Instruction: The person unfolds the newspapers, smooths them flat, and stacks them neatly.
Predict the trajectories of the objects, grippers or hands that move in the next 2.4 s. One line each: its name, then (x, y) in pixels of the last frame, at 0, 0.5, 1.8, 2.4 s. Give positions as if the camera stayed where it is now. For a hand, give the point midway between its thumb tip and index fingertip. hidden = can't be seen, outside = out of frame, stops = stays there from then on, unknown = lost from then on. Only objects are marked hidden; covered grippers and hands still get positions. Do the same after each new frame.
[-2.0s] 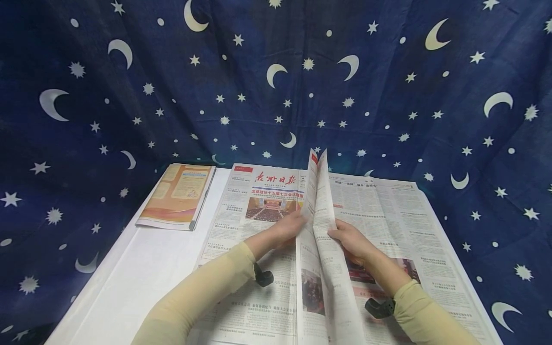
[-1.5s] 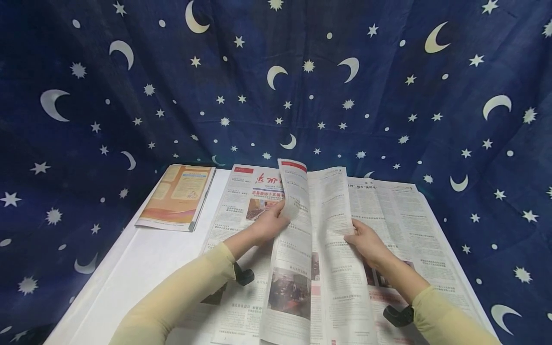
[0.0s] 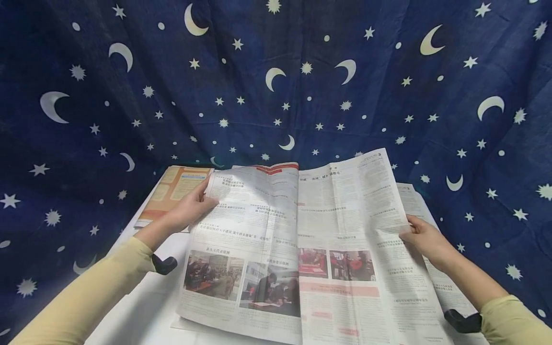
newspaper with red banner and photo spread: (298, 243) (296, 245) (312, 243) (315, 243)
left hand: (217, 186) (202, 191) (205, 203) (206, 211)
right hand: (401, 226) (415, 230) (437, 234) (445, 241)

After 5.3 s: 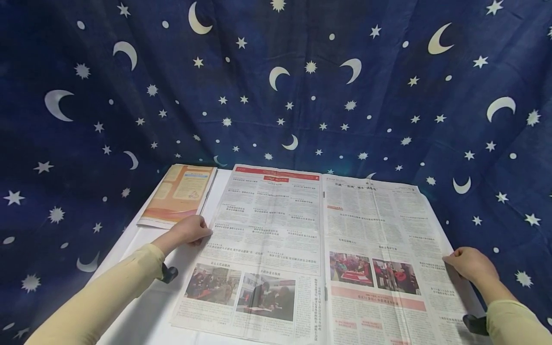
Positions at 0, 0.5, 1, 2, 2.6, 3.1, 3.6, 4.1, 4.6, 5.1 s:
newspaper with orange advertisement page: (178, 196) (178, 196) (178, 196) (180, 197) (182, 196) (182, 192) (205, 182) (235, 191) (262, 198) (293, 210)
left hand: (206, 236) (198, 218) (172, 202) (152, 208) (146, 211) (148, 205) (170, 199) (202, 204) (233, 208) (265, 223)

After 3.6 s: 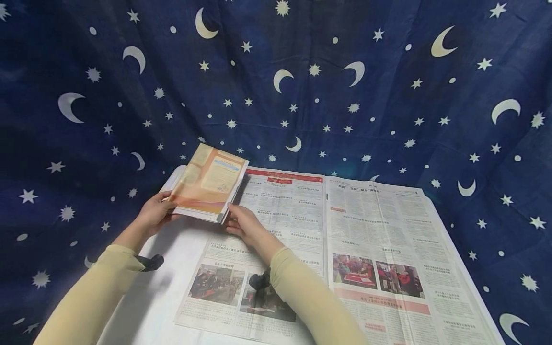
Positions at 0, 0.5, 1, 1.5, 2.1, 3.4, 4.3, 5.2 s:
newspaper with orange advertisement page: (210, 183) (239, 191) (265, 199) (296, 211) (309, 225) (309, 232) (308, 230) (303, 221)
left hand: (176, 199) (206, 204) (237, 209) (268, 223) (283, 235) (283, 242) (286, 245) (289, 225)
right hand: (229, 207) (259, 201) (291, 204) (321, 221) (336, 234) (339, 235) (337, 238) (323, 233)

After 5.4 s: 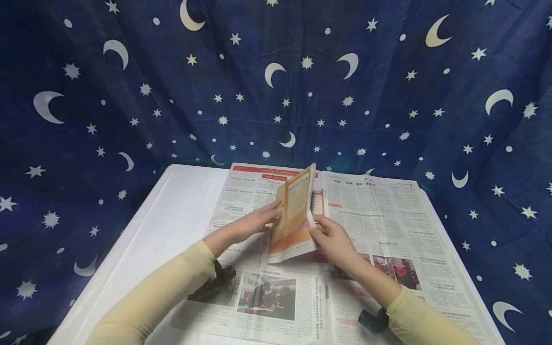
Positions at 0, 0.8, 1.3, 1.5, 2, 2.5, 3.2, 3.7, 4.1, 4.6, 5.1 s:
newspaper with orange advertisement page: (294, 215) (273, 217) (271, 221) (272, 222) (272, 225) (272, 225) (277, 223) (288, 226) (295, 230) (303, 235) (305, 236)
left hand: (283, 205) (256, 187) (243, 191) (238, 191) (219, 201) (220, 211) (224, 211) (234, 210) (241, 214) (248, 221) (248, 225)
right hand: (309, 222) (262, 227) (295, 225) (312, 221) (339, 216) (340, 219) (330, 224) (343, 227) (352, 232) (362, 237) (362, 241)

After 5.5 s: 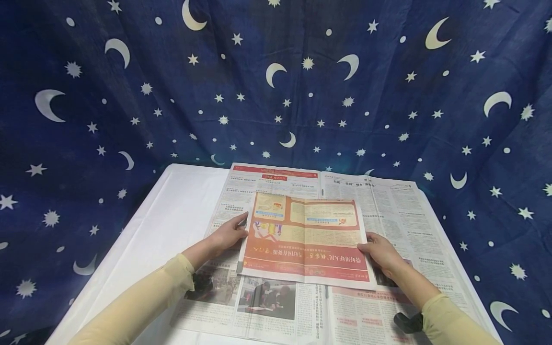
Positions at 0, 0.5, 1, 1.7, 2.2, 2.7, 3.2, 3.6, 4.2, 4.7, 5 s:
newspaper with orange advertisement page: (304, 238) (305, 238) (305, 238) (306, 234) (306, 229) (307, 222) (307, 220) stops
left hand: (248, 223) (250, 219) (258, 225) (255, 216) (256, 209) (255, 205) (255, 195) (256, 191) (256, 188) (254, 186) (255, 183)
right hand: (362, 241) (361, 241) (366, 236) (369, 228) (358, 219) (362, 208) (362, 198) stops

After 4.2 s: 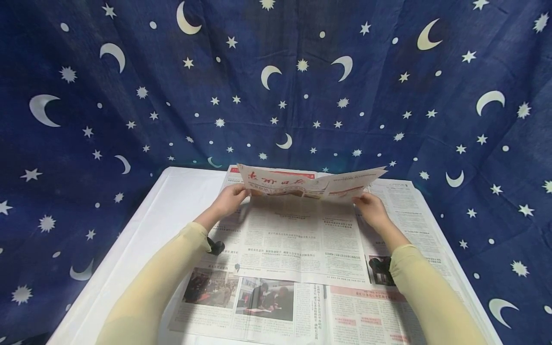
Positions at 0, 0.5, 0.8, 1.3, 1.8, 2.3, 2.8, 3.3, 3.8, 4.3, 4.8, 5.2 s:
newspaper with orange advertisement page: (304, 217) (305, 215) (306, 217) (308, 221) (310, 225) (310, 231) (311, 236) (310, 238) (311, 239) stops
left hand: (252, 190) (251, 187) (252, 185) (255, 195) (256, 202) (257, 206) (258, 211) (258, 214) (257, 215) (258, 214) (284, 213) (317, 244)
right hand: (355, 195) (358, 197) (359, 197) (361, 200) (364, 203) (365, 209) (365, 217) (365, 222) stops

